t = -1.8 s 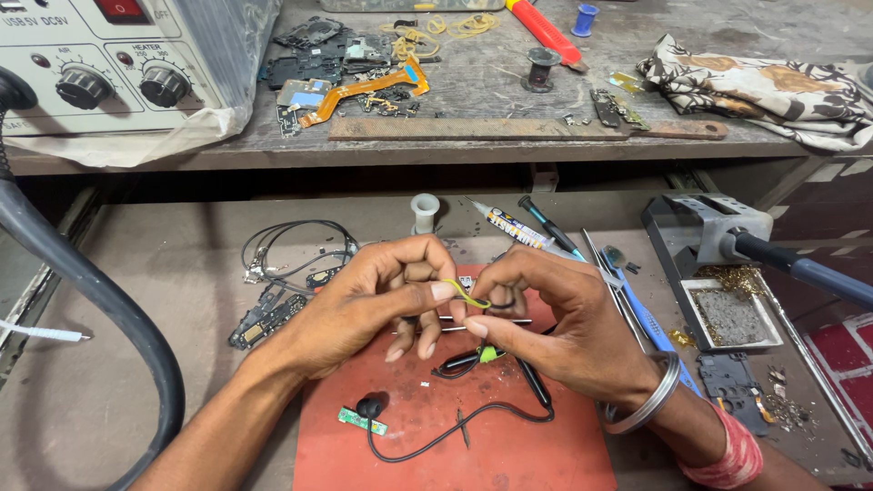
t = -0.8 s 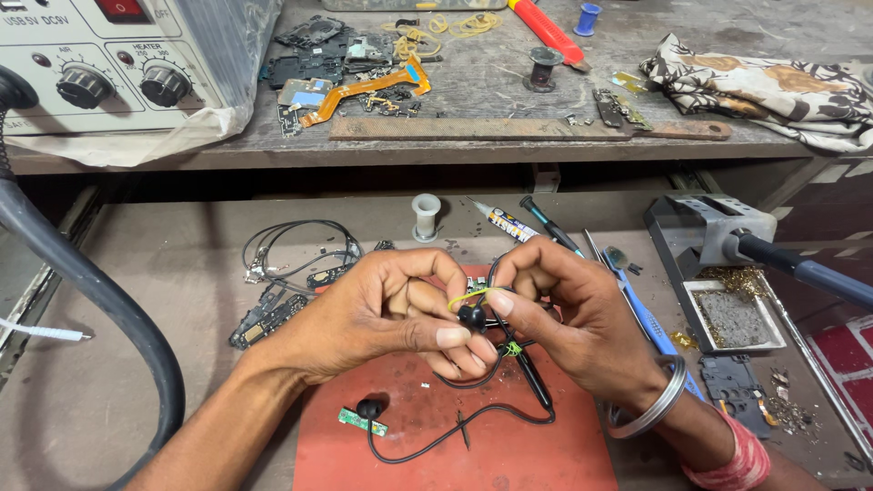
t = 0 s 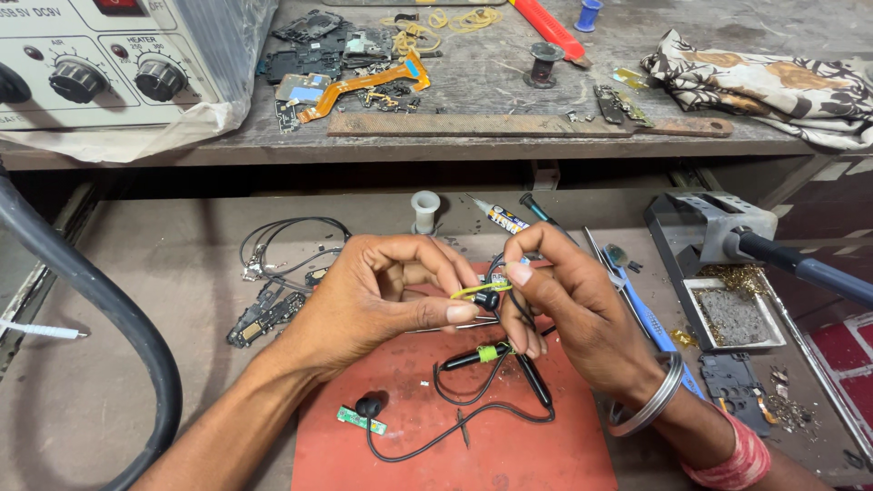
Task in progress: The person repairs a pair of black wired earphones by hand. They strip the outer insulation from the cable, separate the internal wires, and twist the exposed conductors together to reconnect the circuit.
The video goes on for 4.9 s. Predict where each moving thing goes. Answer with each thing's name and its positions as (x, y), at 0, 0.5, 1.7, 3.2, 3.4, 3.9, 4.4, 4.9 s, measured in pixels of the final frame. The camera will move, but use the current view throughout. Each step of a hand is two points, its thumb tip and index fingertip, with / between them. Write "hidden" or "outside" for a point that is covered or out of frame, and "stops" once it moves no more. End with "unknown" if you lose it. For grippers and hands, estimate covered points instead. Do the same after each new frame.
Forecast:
yellow rubber band: (479, 289) (481, 284) (502, 276) (514, 250) (513, 250) (491, 265) (483, 266) (472, 291)
left hand: (463, 312)/(457, 298) (466, 299)/(459, 289) (465, 313)/(480, 282) (455, 283)/(459, 284) (444, 275)/(456, 266) (472, 299)/(472, 262) (469, 310)/(464, 278) (471, 322)/(469, 286)
right hand: (519, 264)/(511, 281) (474, 332)/(478, 283) (500, 303)/(488, 276) (528, 264)/(505, 266) (521, 267)/(498, 266) (497, 279)/(475, 274) (502, 271)/(487, 273) (490, 296)/(485, 283)

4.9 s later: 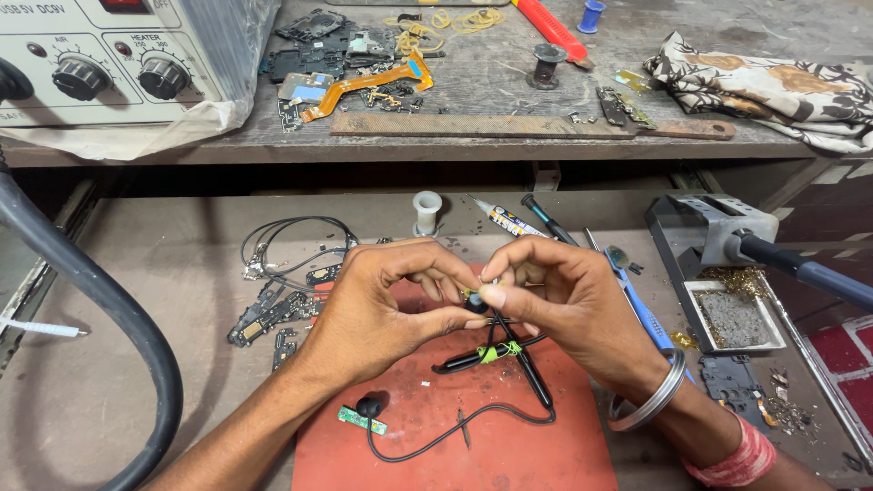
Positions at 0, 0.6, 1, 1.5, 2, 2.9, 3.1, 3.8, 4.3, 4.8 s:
yellow rubber band: (476, 292) (475, 295) (468, 292) (471, 296) (479, 270) (474, 261) (477, 267) (468, 269) (459, 298) (467, 302)
left hand: (474, 324)/(473, 288) (471, 314)/(453, 296) (468, 306)/(466, 287) (464, 300)/(467, 276) (462, 288)/(473, 248) (448, 267)/(455, 256) (447, 267)/(461, 259) (443, 263)/(450, 266) (452, 274)/(455, 278) (454, 271)/(462, 284)
right hand: (493, 297)/(488, 285) (495, 307)/(497, 283) (490, 312)/(488, 279) (497, 303)/(500, 268) (504, 278)/(495, 265) (507, 277)/(499, 260) (508, 275)/(501, 259) (499, 289)/(498, 277) (481, 311)/(469, 307) (507, 279)/(496, 294)

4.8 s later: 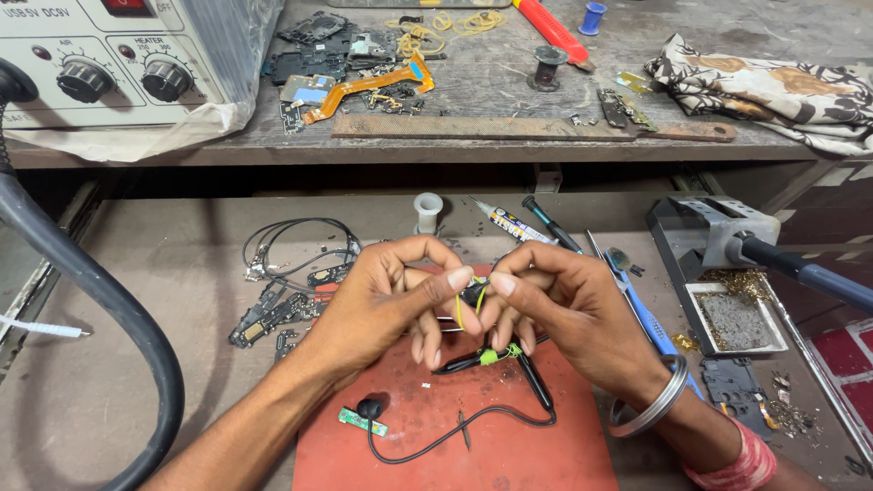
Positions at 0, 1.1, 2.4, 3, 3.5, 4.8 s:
black neckband earphones with green thread wrap: (491, 355) (491, 354) (499, 353) (492, 354) (497, 351) (485, 268)
yellow rubber band: (468, 304) (360, 234) hidden hidden (391, 273) (391, 273)
left hand: (455, 273)/(462, 286) (388, 228)/(367, 244) (438, 289)/(460, 297) (485, 324)/(451, 314) (488, 374)/(479, 355) (464, 282)/(469, 260)
right hand: (507, 281)/(496, 297) (518, 267)/(508, 270) (517, 268)/(500, 269) (535, 238)/(523, 236) (527, 249)/(520, 237) (525, 266)/(494, 257)

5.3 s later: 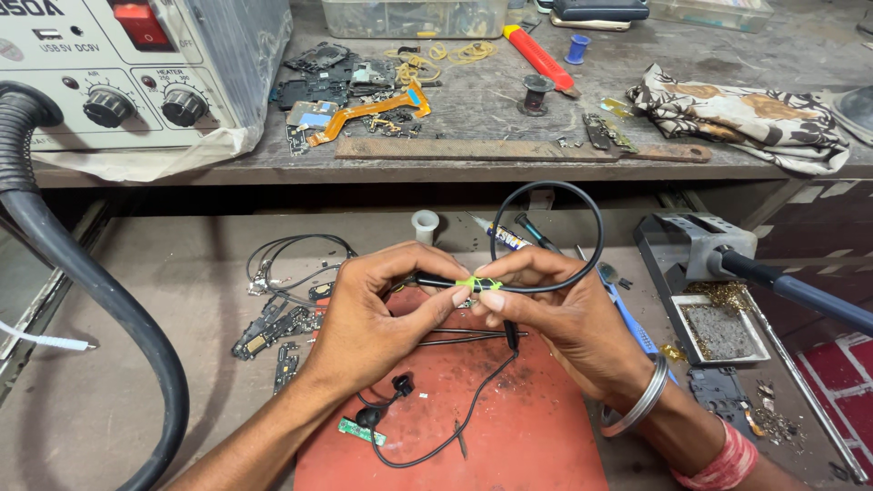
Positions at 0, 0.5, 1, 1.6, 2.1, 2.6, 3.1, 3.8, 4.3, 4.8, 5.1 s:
black neckband earphones with green thread wrap: (477, 285) (472, 286) (474, 286) (462, 287) (462, 291) (463, 301) (466, 305) (463, 289) (471, 294) (473, 300) (466, 301)
left hand: (459, 296)/(464, 279) (439, 269)/(441, 257) (454, 287)/(441, 247) (436, 269)/(405, 256) (440, 274)/(409, 261) (449, 285)/(424, 274) (458, 282)/(456, 258) (435, 267)/(435, 251) (420, 297)/(446, 273) (458, 310)/(462, 283) (440, 288)/(437, 284)
right hand: (494, 298)/(483, 279) (513, 282)/(483, 272) (497, 298)/(480, 285) (512, 273)/(472, 334) (520, 275)/(505, 272) (454, 316)/(467, 278) (458, 315)/(462, 295) (469, 306)/(473, 289) (481, 309)/(484, 291) (487, 318)/(482, 296) (487, 319)/(487, 306)

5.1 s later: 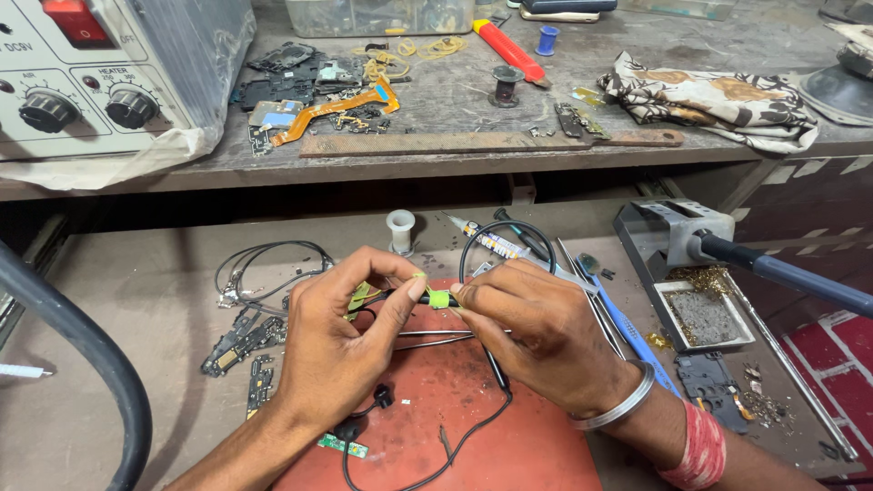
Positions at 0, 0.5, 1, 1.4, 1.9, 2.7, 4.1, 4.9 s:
left hand: (413, 287)/(411, 283) (422, 289)/(410, 267) (420, 346)/(406, 320) (430, 284)/(415, 263) (428, 288)/(427, 303) (436, 297)/(443, 304) (422, 280)/(433, 288) (432, 310)/(429, 256)
right hand: (465, 316)/(464, 303) (464, 314)/(463, 301) (467, 310)/(468, 294) (464, 310)/(461, 293) (453, 317)/(454, 285) (464, 295)/(468, 281) (455, 320)/(464, 286) (455, 325)/(447, 249)

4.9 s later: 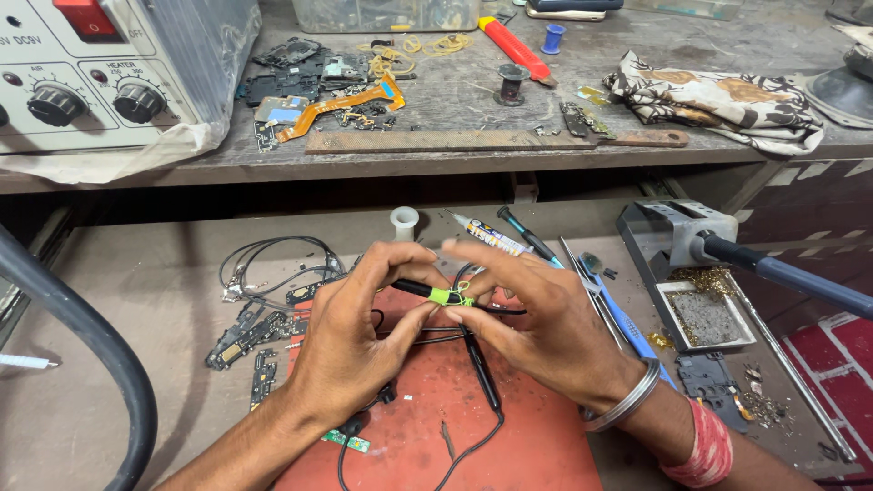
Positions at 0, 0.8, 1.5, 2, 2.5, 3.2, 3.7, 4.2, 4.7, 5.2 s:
black neckband earphones with green thread wrap: (446, 297) (450, 301) (444, 297) (442, 300) (437, 305) (439, 307) (445, 306) (440, 307) (436, 315) (429, 326)
left hand: (435, 307)/(433, 254) (435, 311)/(436, 291) (423, 289)/(417, 274) (416, 275)/(416, 273) (410, 274)/(410, 274) (417, 282)/(415, 279) (423, 282)/(422, 280) (415, 280)/(409, 276) (416, 283)/(413, 286) (415, 284)/(412, 284)
right hand: (458, 323)/(451, 247) (458, 315)/(465, 270) (459, 317)/(467, 268) (457, 322)/(454, 296) (459, 324)/(454, 299) (454, 325)/(461, 278) (470, 294)/(468, 283) (452, 332)/(451, 317) (451, 352)/(445, 342) (460, 360)/(444, 350)

